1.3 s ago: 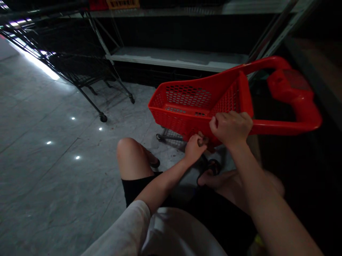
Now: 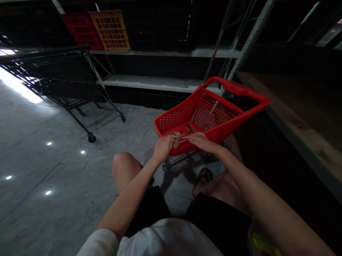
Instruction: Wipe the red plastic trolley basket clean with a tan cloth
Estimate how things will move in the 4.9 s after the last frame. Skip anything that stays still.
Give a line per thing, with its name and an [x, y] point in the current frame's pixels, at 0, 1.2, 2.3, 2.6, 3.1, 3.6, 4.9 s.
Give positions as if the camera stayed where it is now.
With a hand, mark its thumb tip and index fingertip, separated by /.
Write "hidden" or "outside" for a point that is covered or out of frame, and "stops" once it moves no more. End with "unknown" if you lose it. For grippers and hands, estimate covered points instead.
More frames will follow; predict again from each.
red plastic shopping trolley: [200, 119] [197, 124] [192, 120] [193, 120] [199, 123] [196, 124] [191, 115]
tan cloth: [176, 139] [188, 150] [192, 147] [186, 152] [192, 154] [190, 157] [209, 132]
left hand: [173, 140]/[175, 140] [185, 158]/[185, 152] [189, 153]/[190, 149] [180, 155]/[185, 147] [177, 152]/[175, 152] [176, 156]/[174, 157] [178, 148]/[176, 151]
right hand: [188, 139]/[182, 141] [197, 144]/[195, 148] [193, 137]/[190, 136] [190, 150]/[185, 146] [193, 154]/[192, 152] [195, 164]/[187, 156] [211, 135]/[214, 135]

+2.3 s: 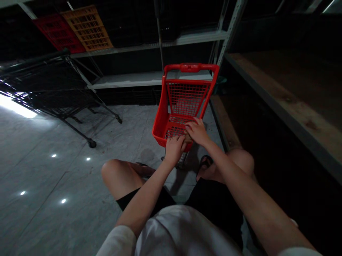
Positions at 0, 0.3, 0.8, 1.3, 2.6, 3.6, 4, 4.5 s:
red plastic shopping trolley: [183, 110] [184, 110] [190, 113] [188, 114] [182, 105] [176, 101] [173, 100] [173, 99]
tan cloth: [186, 137] [181, 142] [187, 144] [186, 147] [201, 120] [187, 147] [193, 138] [194, 133]
left hand: [184, 143]/[185, 139] [176, 146]/[180, 138] [173, 144]/[171, 144] [172, 147]/[170, 149] [174, 140]/[172, 143] [172, 133]/[171, 137] [174, 131]/[173, 135] [183, 127]/[182, 129]
right hand: [187, 127]/[184, 127] [184, 140]/[180, 137] [188, 144]/[187, 142] [191, 152]/[183, 146] [204, 122]/[207, 122] [190, 144]/[193, 142] [191, 138]/[193, 136] [192, 132]/[197, 131]

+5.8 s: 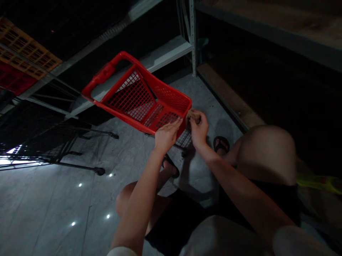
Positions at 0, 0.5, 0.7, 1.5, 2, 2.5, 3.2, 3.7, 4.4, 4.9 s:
red plastic shopping trolley: [143, 101] [139, 102] [138, 102] [136, 103] [132, 103] [129, 105] [129, 108] [126, 108] [126, 107] [123, 110]
tan cloth: [194, 117] [188, 113] [188, 115] [176, 144] [182, 130] [187, 116] [188, 133] [182, 137] [179, 118] [177, 101]
left hand: [175, 129]/[182, 119] [174, 128]/[183, 119] [175, 126]/[183, 119] [175, 123]/[182, 120] [173, 126]/[180, 118] [171, 126]/[178, 119] [174, 129]/[180, 124] [171, 131]/[179, 124] [170, 131]/[176, 125] [162, 134]/[167, 126]
right hand: [189, 120]/[190, 114] [187, 112]/[188, 108] [184, 119]/[186, 115] [171, 141]/[172, 136] unknown

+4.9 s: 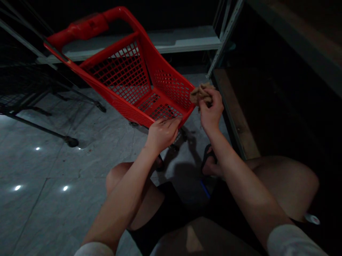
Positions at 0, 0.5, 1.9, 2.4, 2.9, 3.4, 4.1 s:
red plastic shopping trolley: [136, 80] [135, 88] [163, 106] [159, 109] [157, 118] [154, 126] [155, 123]
tan cloth: [201, 95] [163, 133] [163, 115] [167, 120] [170, 124] [172, 128] [173, 130]
left hand: [174, 126]/[182, 119] [144, 117]/[148, 110] [151, 121]/[158, 123] [148, 121]/[152, 124] [135, 136]/[142, 143] [131, 146]/[138, 149] [133, 142]/[137, 144]
right hand: [197, 102]/[195, 95] [168, 139]/[162, 138] [157, 119]/[155, 118] unknown

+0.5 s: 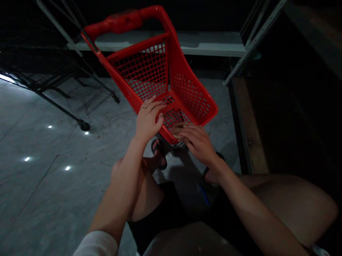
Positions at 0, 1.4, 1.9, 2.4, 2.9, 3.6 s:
red plastic shopping trolley: [160, 84] [185, 105] [181, 108] [180, 116] [175, 123] [175, 120]
tan cloth: [178, 132] [179, 115] [181, 120] [182, 125] [184, 129] [184, 131]
left hand: [162, 113]/[166, 107] [170, 118]/[176, 121] [168, 117]/[171, 121] [157, 130]/[160, 137] [151, 138]/[155, 142] [153, 135]/[153, 138]
right hand: [182, 139]/[176, 136] [172, 117]/[170, 116] unknown

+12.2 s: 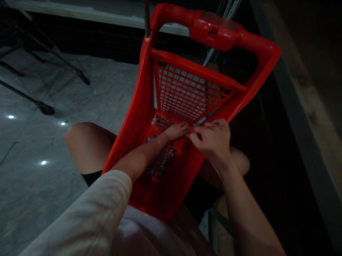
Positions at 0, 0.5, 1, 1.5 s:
red plastic shopping trolley: [179, 117] [180, 120] [178, 119] [172, 121]
tan cloth: [187, 131] [176, 121] [180, 125] [199, 127]
left hand: [183, 131]/[184, 127] [179, 126]/[178, 124] [182, 129]/[186, 124] [199, 129]/[204, 126]
right hand: [193, 131]/[194, 138] [196, 126]/[195, 136] [222, 102]/[211, 102] [224, 104]/[210, 100]

